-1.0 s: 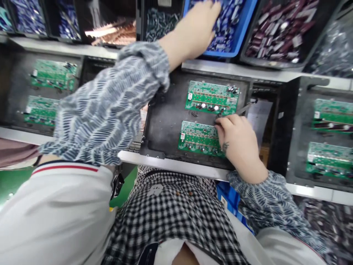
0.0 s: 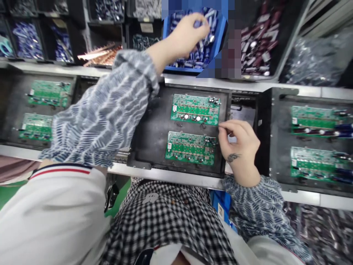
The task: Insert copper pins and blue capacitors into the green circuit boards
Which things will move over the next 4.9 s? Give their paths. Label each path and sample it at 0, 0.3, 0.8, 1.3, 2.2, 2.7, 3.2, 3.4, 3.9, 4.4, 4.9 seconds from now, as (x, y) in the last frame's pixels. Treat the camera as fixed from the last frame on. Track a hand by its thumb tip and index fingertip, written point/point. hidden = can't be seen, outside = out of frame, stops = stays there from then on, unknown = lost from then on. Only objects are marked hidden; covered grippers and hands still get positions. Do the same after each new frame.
handful of blue capacitors: (203, 32) (193, 122) (183, 135) (197, 142) (196, 137) (195, 136) (198, 137) (197, 139) (201, 136) (200, 143) (192, 178)
blue capacitor: hidden hidden (232, 123) (216, 111) (214, 113) stops
blue capacitor: hidden hidden hidden hidden hidden hidden (225, 114) (222, 114) (220, 113) (218, 117) (218, 117)
left hand: (208, 33)/(206, 30) (209, 112)/(207, 119) (197, 124)/(195, 131) (218, 133)/(210, 141) (207, 133)/(209, 136) (215, 126)/(204, 141) (212, 135)/(205, 140) (204, 133)/(207, 138) (208, 136)/(208, 137) (202, 148)/(211, 144) (202, 169)/(207, 172)
right hand: (222, 128)/(217, 126) (210, 139)/(221, 120) (228, 125)/(221, 118) (216, 113)/(215, 111) (219, 121)/(220, 117) (213, 123)/(213, 121) (222, 118)/(224, 113) (222, 115)/(220, 112) (218, 119)/(219, 113) (224, 121)/(227, 117) (223, 121)/(227, 120)

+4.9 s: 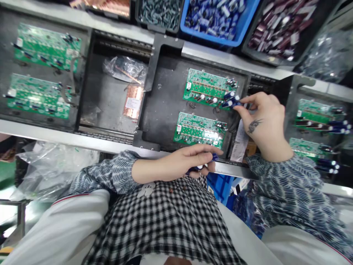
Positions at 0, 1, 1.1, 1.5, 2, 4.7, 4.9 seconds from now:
blue capacitor: (236, 104) (253, 108) stops
blue capacitor: hidden (224, 139) (222, 137) (221, 137) (231, 141) stops
blue capacitor: hidden hidden hidden hidden hidden (243, 59) (254, 116)
left hand: (218, 155)/(220, 158) (209, 159)/(217, 150) (212, 163)/(218, 153) (212, 150)/(212, 160) (208, 151)/(212, 161) (236, 53)/(248, 54) (250, 116)/(255, 115)
right hand: (235, 107)/(239, 106) (221, 144)/(218, 139) (223, 139)/(220, 136) (220, 140)/(217, 136) (215, 153)/(211, 139) (243, 148)/(239, 143) (246, 149)/(246, 136)

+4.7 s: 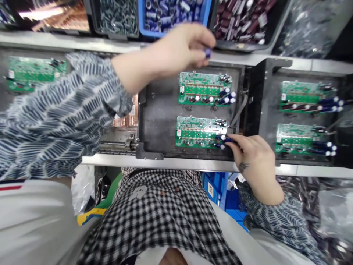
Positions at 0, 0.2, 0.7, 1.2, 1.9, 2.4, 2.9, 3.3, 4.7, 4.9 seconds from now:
black tray with two green circuit boards: (25, 81) (25, 81) (25, 81) (25, 81) (25, 81) (25, 81) (44, 100) (71, 100) (152, 105) (180, 120)
black tray with two green circuit boards: (191, 110) (191, 110) (191, 110) (191, 110) (193, 109) (313, 131) stops
blue capacitor: (207, 53) (226, 110) (242, 148) (231, 148) (225, 147) hidden hidden hidden hidden hidden
maroon capacitors: hidden hidden hidden hidden (198, 139) (192, 101) (194, 97) (190, 96) hidden hidden
left hand: (199, 49)/(211, 47) (223, 110)/(227, 109) (234, 33)/(244, 33) unknown
right hand: (227, 143)/(224, 138) (229, 144)/(227, 131) (243, 152)/(243, 148) (231, 149)/(231, 146) (223, 152)/(223, 143) (187, 108)/(188, 104) (190, 98)/(194, 97) (190, 98)/(191, 97) outside outside

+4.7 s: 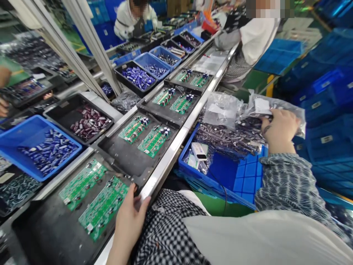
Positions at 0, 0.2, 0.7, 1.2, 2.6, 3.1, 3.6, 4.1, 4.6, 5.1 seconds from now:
black tray with two green circuit boards: (74, 210) (90, 199) (95, 190) stops
clear plastic bag of maroon capacitors: (273, 112) (271, 104) (132, 214) (144, 243) (69, 247) (79, 257) (120, 151) (72, 114) (58, 101) (55, 98)
left hand: (146, 193)/(136, 182) (158, 192)/(150, 174) (175, 183)/(169, 177) (127, 233)/(141, 221) (25, 234)/(38, 245) outside (21, 159)/(35, 168) (80, 128)/(70, 124) (85, 127)/(69, 125) (88, 127)/(73, 125)
right hand: (260, 112)/(262, 112) (276, 105)/(273, 109) (142, 241)/(135, 207) unknown

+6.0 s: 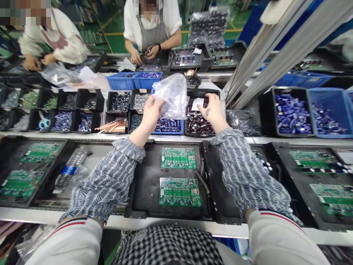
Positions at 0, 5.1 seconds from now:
right hand: (198, 103)/(202, 95) (232, 191)/(239, 178)

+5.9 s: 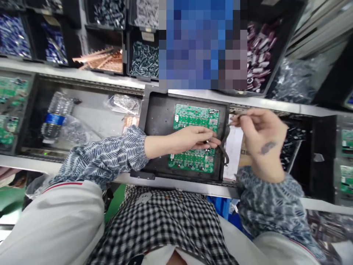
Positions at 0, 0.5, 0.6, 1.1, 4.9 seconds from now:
handful of small black capacitors: (208, 141) (208, 136) (208, 137) (209, 133) hidden
left hand: (214, 134)/(217, 136) (209, 132)/(216, 135) (211, 131)/(213, 135) (209, 133)/(212, 132) unknown
right hand: (233, 117)/(231, 117) (218, 115)/(217, 113) (218, 115)/(216, 114) (218, 116)/(215, 116) (221, 115)/(220, 119)

